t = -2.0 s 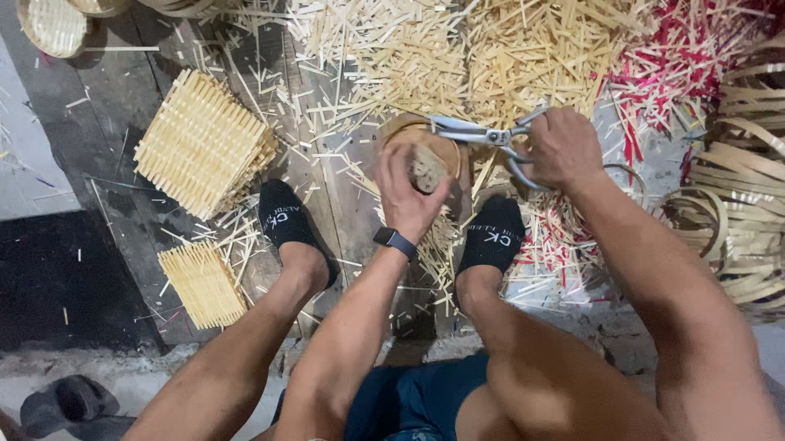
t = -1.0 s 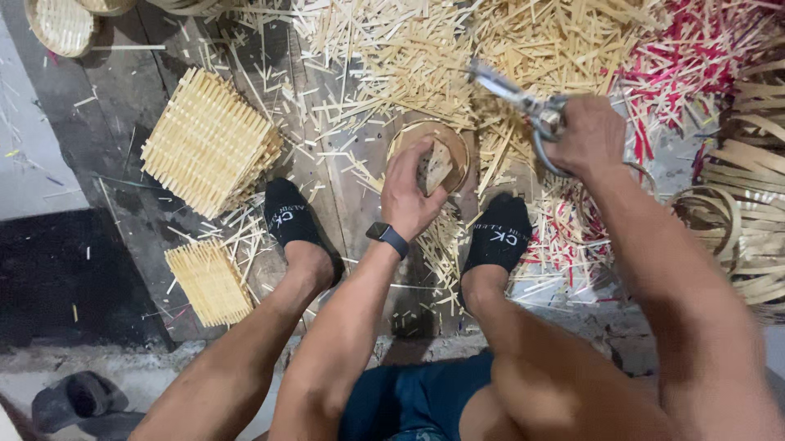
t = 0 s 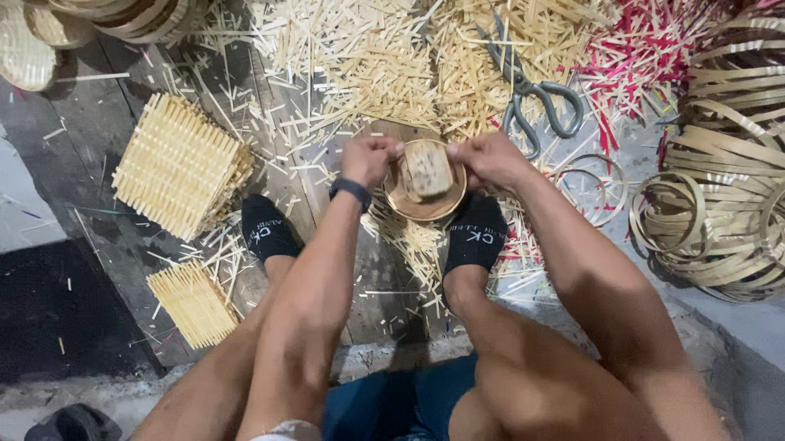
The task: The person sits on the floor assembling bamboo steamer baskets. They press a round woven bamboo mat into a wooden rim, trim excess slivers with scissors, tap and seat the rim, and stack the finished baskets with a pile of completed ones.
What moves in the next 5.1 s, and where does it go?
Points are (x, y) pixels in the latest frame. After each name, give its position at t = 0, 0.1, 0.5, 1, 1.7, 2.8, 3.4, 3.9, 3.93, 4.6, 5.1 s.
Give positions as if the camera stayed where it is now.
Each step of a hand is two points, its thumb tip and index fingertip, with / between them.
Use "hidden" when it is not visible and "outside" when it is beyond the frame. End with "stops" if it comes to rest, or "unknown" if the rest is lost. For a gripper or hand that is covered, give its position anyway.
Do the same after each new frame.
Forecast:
round wooden mold with block handle: (426, 174) (426, 174) (426, 174) (426, 174) (428, 164) (419, 161) (398, 146) (398, 146) (398, 146) hidden hidden
round woven bamboo basket: (426, 181) (424, 177) (420, 176) (418, 165) (418, 155) hidden hidden hidden hidden hidden hidden
woven bamboo mat, shaped into a basket: (178, 164) (178, 164) (178, 164) (178, 164) (178, 164) (178, 164) (172, 141) (182, 136) (182, 136) (391, 162) (389, 165)
left hand: (401, 146)/(396, 145) (388, 154)/(393, 157) (391, 178)/(387, 175) (404, 190)/(408, 190) (401, 135)/(408, 149) (394, 128)/(403, 150) (226, 171)/(174, 136) (181, 178)/(175, 182) (180, 175)/(175, 179) (355, 165)/(341, 153) (384, 202)/(378, 199)
right hand: (450, 154)/(452, 167) (455, 164)/(453, 177) (450, 169)/(458, 177) (447, 184)/(454, 187) (418, 186)/(429, 172) (450, 166)/(433, 155) (442, 157)/(436, 165) (445, 158)/(441, 166) (445, 158)/(441, 166) (430, 153)/(439, 152) (429, 155)/(434, 149)

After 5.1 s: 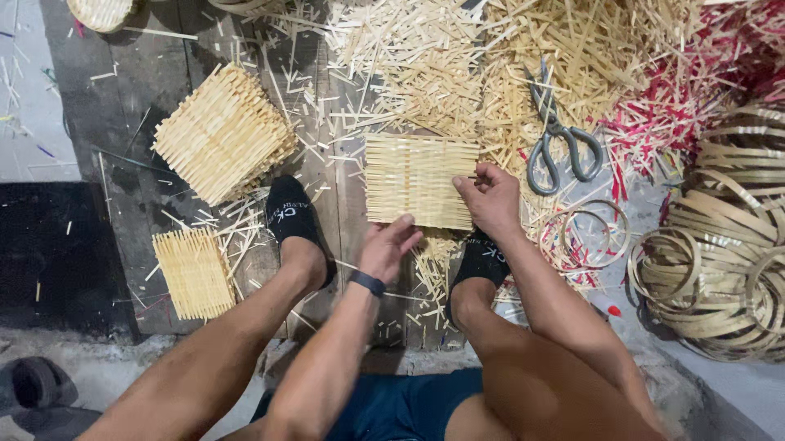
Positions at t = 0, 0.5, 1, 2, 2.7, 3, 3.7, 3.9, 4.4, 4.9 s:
woven bamboo mat, shaped into a basket: (421, 181) (404, 192) (423, 185) stops
thin bamboo rim hoop: (595, 234) (595, 234) (619, 238) (440, 286) (419, 198) (422, 181) stops
left hand: (404, 215)/(396, 213) (391, 229)/(392, 231) (464, 264)/(466, 258) (370, 174)/(408, 223) (386, 128)/(377, 147) (375, 127)/(382, 144) (381, 166)/(379, 164) (382, 167)/(378, 164) (388, 166)/(384, 169) (389, 170)/(386, 167)
right hand: (457, 180)/(462, 176) (549, 199)/(562, 192) (616, 208)/(616, 198) (382, 244)/(387, 216) (463, 136)/(455, 167) (467, 141)/(457, 152) (463, 171)/(468, 166) (460, 167)/(467, 163) (466, 169)/(472, 165) (465, 171)/(472, 165)

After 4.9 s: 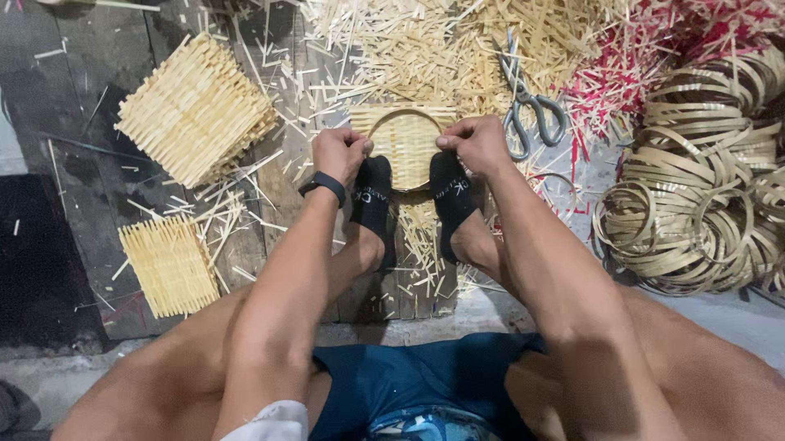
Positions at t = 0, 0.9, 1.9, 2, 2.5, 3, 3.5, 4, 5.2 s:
large metal scissors: (521, 97) (521, 97) (521, 97) (515, 95) (510, 146) (479, 135) (479, 132) (469, 131) (467, 130)
round wooden mold with block handle: hidden hidden (402, 140) (405, 143) (414, 146) (412, 149) (413, 147) (417, 151) (409, 148)
left hand: (367, 144)/(364, 142) (406, 114)/(403, 116) (401, 182)/(395, 166) (419, 165)/(398, 131) (427, 172)/(427, 136) (421, 169)/(410, 126) (425, 163)/(401, 119) (416, 169)/(417, 128) (428, 170)/(425, 122)
right hand: (441, 141)/(447, 135) (442, 149)/(443, 152) (520, 149)/(535, 137) (515, 148)/(534, 126) (494, 172)/(511, 160) (491, 147)/(506, 137) (484, 151)/(508, 132) (480, 145)/(501, 129) (480, 149)/(500, 129)

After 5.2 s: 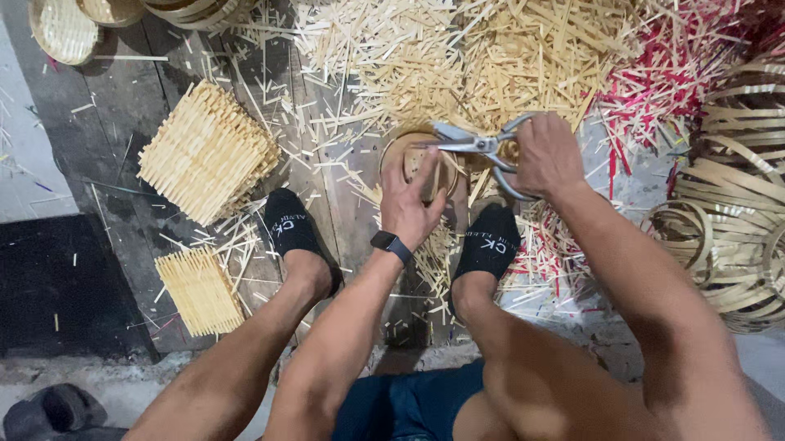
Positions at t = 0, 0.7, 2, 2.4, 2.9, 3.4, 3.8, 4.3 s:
large metal scissors: (486, 145) (503, 134) (552, 124) (552, 124) (552, 124) (557, 180) (520, 192) (562, 132)
round wooden mold with block handle: (421, 169) (421, 177) (434, 185) (434, 185) (423, 202) (430, 182) (436, 182) (418, 173)
woven bamboo mat, shaped into a basket: (420, 167) (418, 174) (435, 187) (428, 185) (418, 194) (429, 182) (434, 183) (405, 161)
left hand: (441, 192)/(432, 145) (426, 202)/(426, 153) (398, 143)/(402, 153) (409, 209)/(416, 206) (384, 189)/(383, 176) (401, 197)/(405, 201) (409, 199)/(414, 204) (390, 172)/(382, 170)
right hand: (504, 162)/(527, 139) (510, 153)/(531, 142) (467, 188)/(467, 188) (457, 199)/(455, 201) (536, 155)/(563, 144) (552, 208)/(569, 198) (525, 210)/(550, 200) (546, 169)/(584, 135)

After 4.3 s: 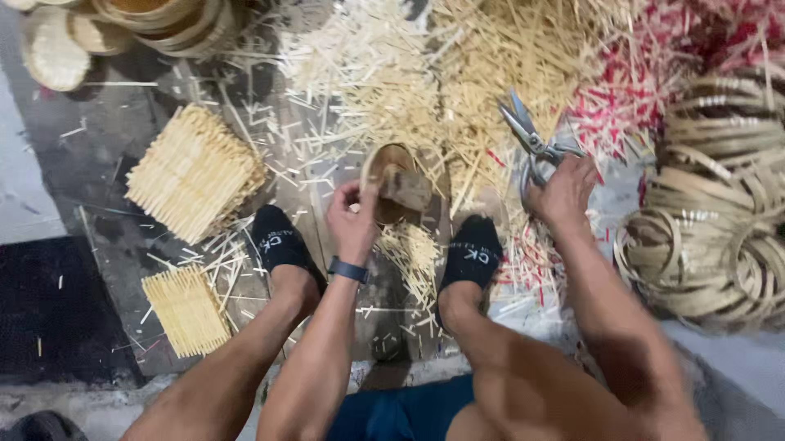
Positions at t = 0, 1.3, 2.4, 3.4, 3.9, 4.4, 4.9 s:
round wooden mold with block handle: (401, 189) (447, 200) (452, 218) (392, 172) (386, 179) stops
woven bamboo mat, shaped into a basket: (389, 178) outside outside hidden hidden hidden hidden
square woven bamboo mat: (193, 172) (193, 172) (193, 172) (193, 172) (183, 151) (195, 159) (275, 149)
left hand: (374, 188)/(366, 186) outside outside (372, 175)/(375, 178) (232, 190)/(201, 156) (173, 194)/(172, 193) (232, 160)/(206, 151)
right hand: (523, 182)/(557, 150) (464, 206)/(458, 197) (444, 224)/(450, 196) (422, 181)/(420, 174) (439, 194)/(434, 196) (438, 197)/(432, 196) (446, 181)/(438, 187)

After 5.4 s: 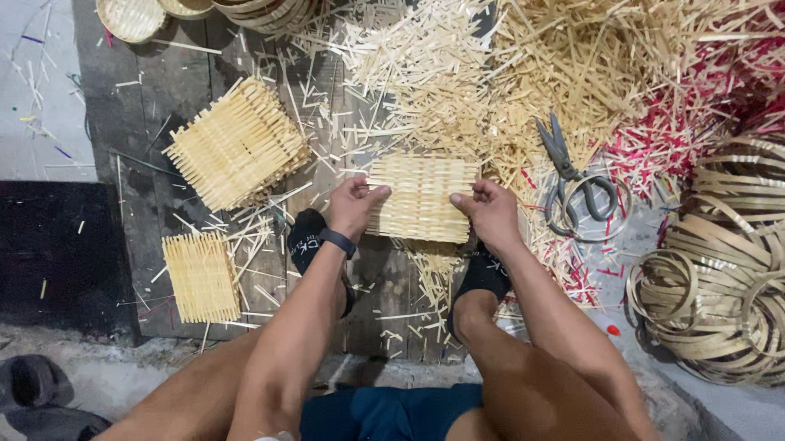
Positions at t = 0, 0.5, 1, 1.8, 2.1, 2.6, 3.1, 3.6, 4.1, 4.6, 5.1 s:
square woven bamboo mat: (422, 197) (422, 195) (428, 198) (428, 198) (424, 199) (424, 198) (422, 200) (421, 201) (410, 208) (433, 224) hidden
thin bamboo rim hoop: (597, 208) (597, 208) (597, 208) (597, 208) (597, 208) (597, 208) (597, 208) (597, 208) (598, 218) (562, 218) (485, 404)
left hand: (385, 188)/(375, 179) (384, 199)/(373, 187) (385, 200)/(380, 194) (420, 239)/(418, 237) (415, 240)/(416, 239) (414, 239)/(415, 239) (414, 241)/(413, 240) (413, 241)/(414, 239) (406, 241)/(407, 241) (524, 266)/(531, 241) (415, 204)/(457, 259)
right hand: (454, 198)/(461, 194) (456, 197)/(464, 189) (457, 201)/(467, 185) (455, 201)/(468, 186) (452, 202)/(466, 188) (453, 203)/(466, 188) (452, 203)/(465, 189) (448, 204)/(464, 189) (562, 224)/(571, 211) (560, 253)/(565, 247) (453, 323)/(450, 301)

